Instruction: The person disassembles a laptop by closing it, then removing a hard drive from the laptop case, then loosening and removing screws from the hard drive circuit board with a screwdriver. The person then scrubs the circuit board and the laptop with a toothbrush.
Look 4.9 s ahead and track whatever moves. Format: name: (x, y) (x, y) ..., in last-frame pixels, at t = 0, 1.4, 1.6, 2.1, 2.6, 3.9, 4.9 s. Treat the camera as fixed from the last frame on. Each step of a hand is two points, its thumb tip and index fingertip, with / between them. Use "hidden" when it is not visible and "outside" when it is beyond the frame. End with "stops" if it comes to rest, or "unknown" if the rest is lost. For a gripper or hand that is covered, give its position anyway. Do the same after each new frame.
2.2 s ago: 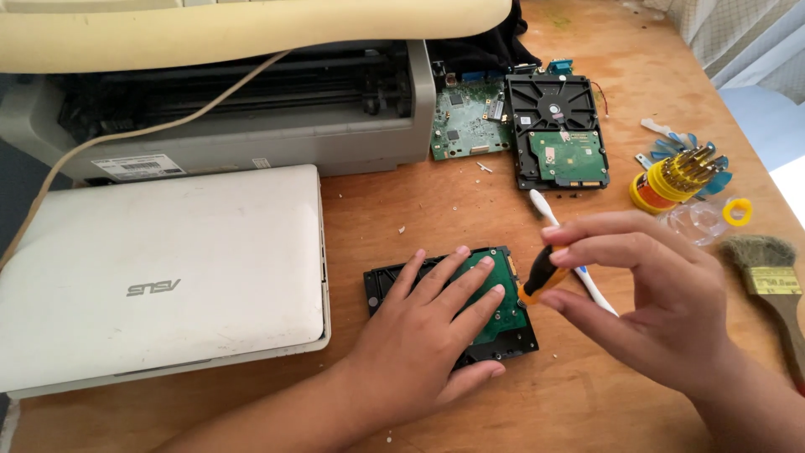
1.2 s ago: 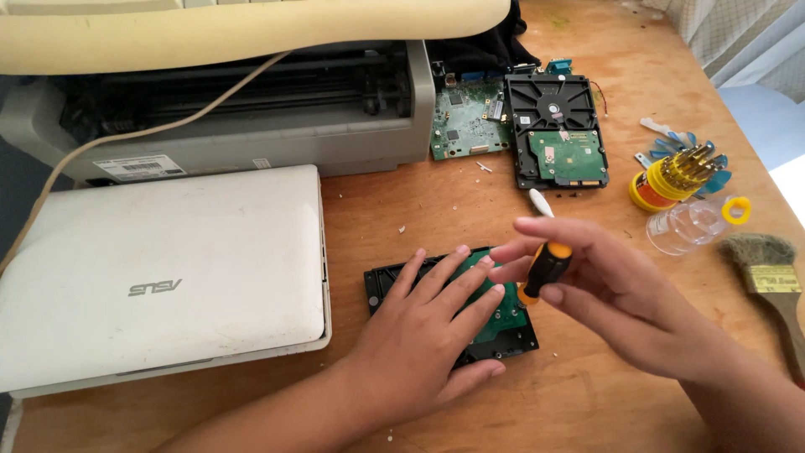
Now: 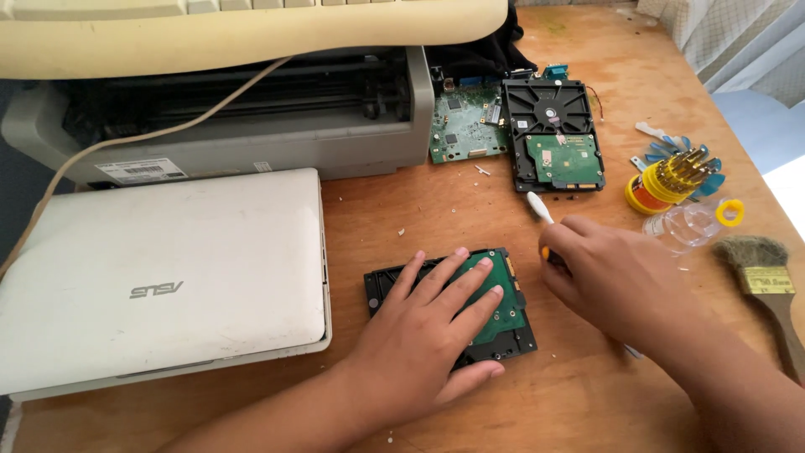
black and orange screwdriver: (550, 255) (561, 248) (562, 246) (557, 235) (531, 245) (531, 254) (527, 246)
left hand: (498, 373)/(493, 289) (498, 379)/(477, 258) (498, 379)/(477, 259) (500, 381)/(478, 272) (513, 293)/(512, 231) (533, 273)/(527, 240) (529, 269)/(532, 213)
right hand: (542, 262)/(556, 248) (558, 247)/(561, 203) (561, 243)/(561, 201) (546, 233)/(566, 190) (526, 264)/(540, 219) (526, 266)/(557, 238) (544, 258)/(546, 234)

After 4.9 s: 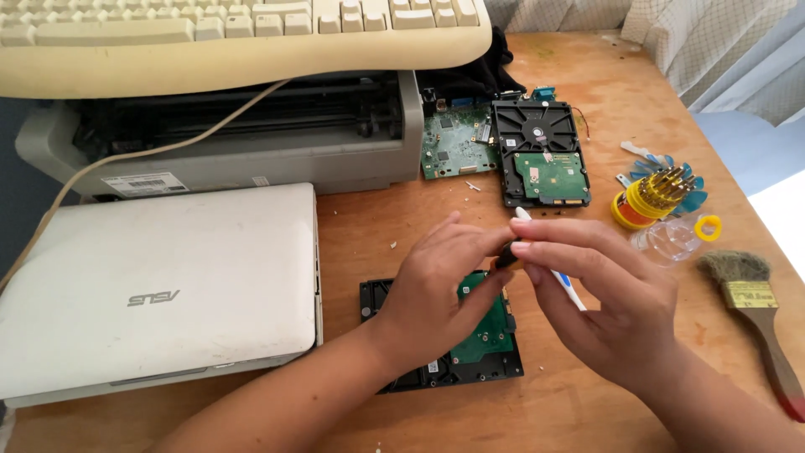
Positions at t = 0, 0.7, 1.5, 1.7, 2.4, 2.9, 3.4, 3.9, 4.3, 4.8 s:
black and orange screwdriver: (508, 255) (524, 254) (495, 287) (496, 281) (539, 271) (495, 276) (467, 263) (460, 262) (461, 260) (449, 260)
left hand: (511, 277)/(512, 224) (508, 276)/(510, 240) (438, 248)/(431, 200) (443, 253)/(438, 207) (444, 254)/(441, 210) (431, 249)/(430, 208) (405, 242)/(420, 205) (411, 247)/(422, 206) (452, 275)/(445, 194) (459, 278)/(428, 172)
right hand: (523, 267)/(523, 243) (520, 271)/(530, 219) (489, 296)/(486, 277) (488, 289)/(489, 274) (528, 287)/(530, 271) (492, 284)/(495, 251) (462, 263)/(468, 241) (456, 272)/(452, 240) (470, 274)/(462, 232) (466, 270)/(459, 236)

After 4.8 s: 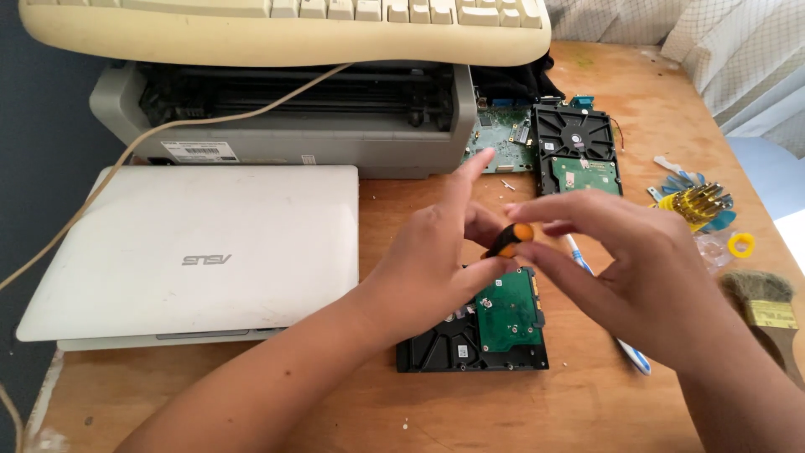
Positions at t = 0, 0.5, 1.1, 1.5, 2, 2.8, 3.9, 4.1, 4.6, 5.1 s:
black and orange screwdriver: (509, 240) (510, 250) (512, 248) (524, 242) (506, 248) (538, 216) (486, 284) (579, 243) (629, 239) (571, 295)
left hand: (515, 260)/(494, 156) (518, 273)/(505, 168) (529, 273)/(504, 158) (517, 267)/(511, 170) (512, 265)/(501, 164) (502, 265)/(485, 157) (461, 273)/(465, 250) (463, 271)/(462, 260) (477, 316)/(473, 268) (452, 376)/(490, 269)
right hand: (528, 250)/(526, 217) (522, 251)/(527, 228) (521, 264)/(520, 217) (523, 252)/(523, 222) (510, 263)/(513, 208) (532, 232)/(519, 187) (493, 299)/(494, 276) (559, 266)/(568, 252) (592, 244)/(589, 228) (555, 295)/(553, 262)

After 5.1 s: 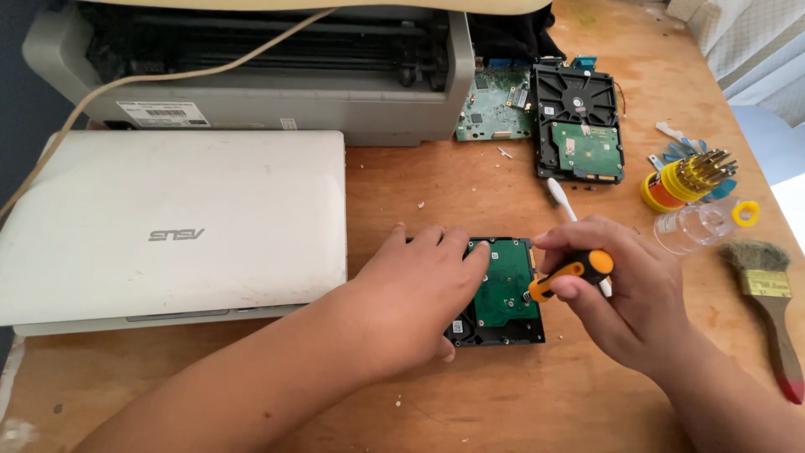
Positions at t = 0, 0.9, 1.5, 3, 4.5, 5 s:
left hand: (441, 360)/(481, 246) (445, 360)/(463, 266) (546, 291)/(567, 190) (561, 306)/(572, 188) (573, 322)/(586, 191) (568, 317)/(594, 183)
right hand: (552, 274)/(551, 239) (542, 274)/(555, 219) (568, 283)/(591, 244) (569, 278)/(585, 250) (573, 304)/(587, 256) (578, 292)/(591, 256)

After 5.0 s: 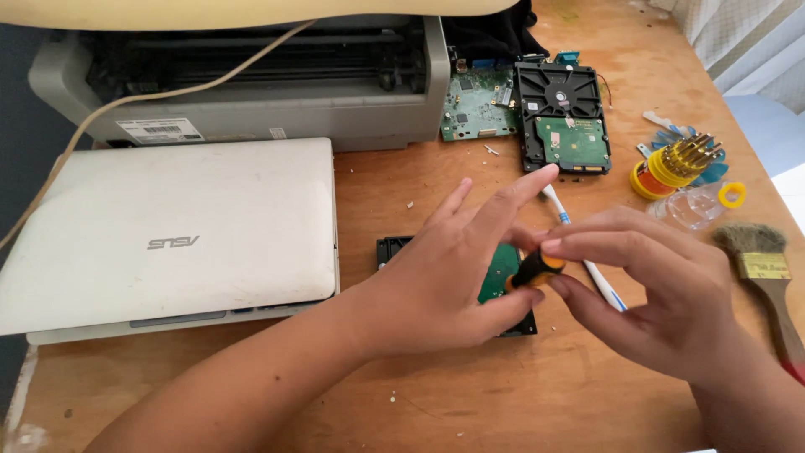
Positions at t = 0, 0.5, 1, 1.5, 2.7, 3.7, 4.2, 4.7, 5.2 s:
black and orange screwdriver: (535, 269) (544, 269) hidden hidden (526, 248) (516, 249) (516, 249) (517, 250) (509, 246)
left hand: (542, 301)/(554, 171) (541, 297)/(545, 172) (520, 225)/(525, 142) (448, 276)/(471, 228) (478, 345)/(466, 219) (479, 348)/(467, 223) (477, 348)/(468, 223) (479, 349)/(469, 225) (485, 345)/(473, 228)
right hand: (552, 278)/(560, 241) (537, 293)/(544, 240) (533, 299)/(520, 281) (518, 282)/(523, 267) (528, 257)/(533, 218) (514, 256)/(514, 216) (514, 256)/(515, 217) (516, 255)/(517, 217) (518, 249)/(512, 201)

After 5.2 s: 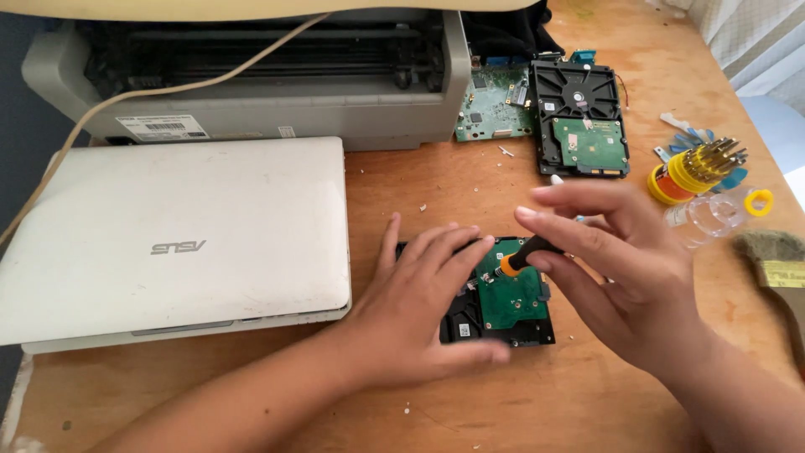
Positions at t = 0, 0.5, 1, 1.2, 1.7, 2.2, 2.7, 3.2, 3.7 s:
black and orange screwdriver: (526, 255) (535, 265) (517, 270) (531, 258) (517, 260) (517, 262) (520, 275) (533, 260) (503, 288)
left hand: (497, 357)/(485, 233) (533, 292)/(532, 248) (529, 298)/(529, 254) (530, 289)/(529, 247) (527, 299)/(538, 235) (525, 292)/(527, 244) (515, 303)/(521, 265) (508, 291)/(511, 247) (462, 334)/(459, 290)
right hand: (534, 258)/(531, 208) (543, 272)/(570, 247) (538, 280)/(550, 256) (539, 274)/(562, 237) (540, 273)/(550, 238) (533, 277)/(546, 247) (523, 296)/(536, 252) (524, 278)/(537, 225) (494, 296)/(492, 280)

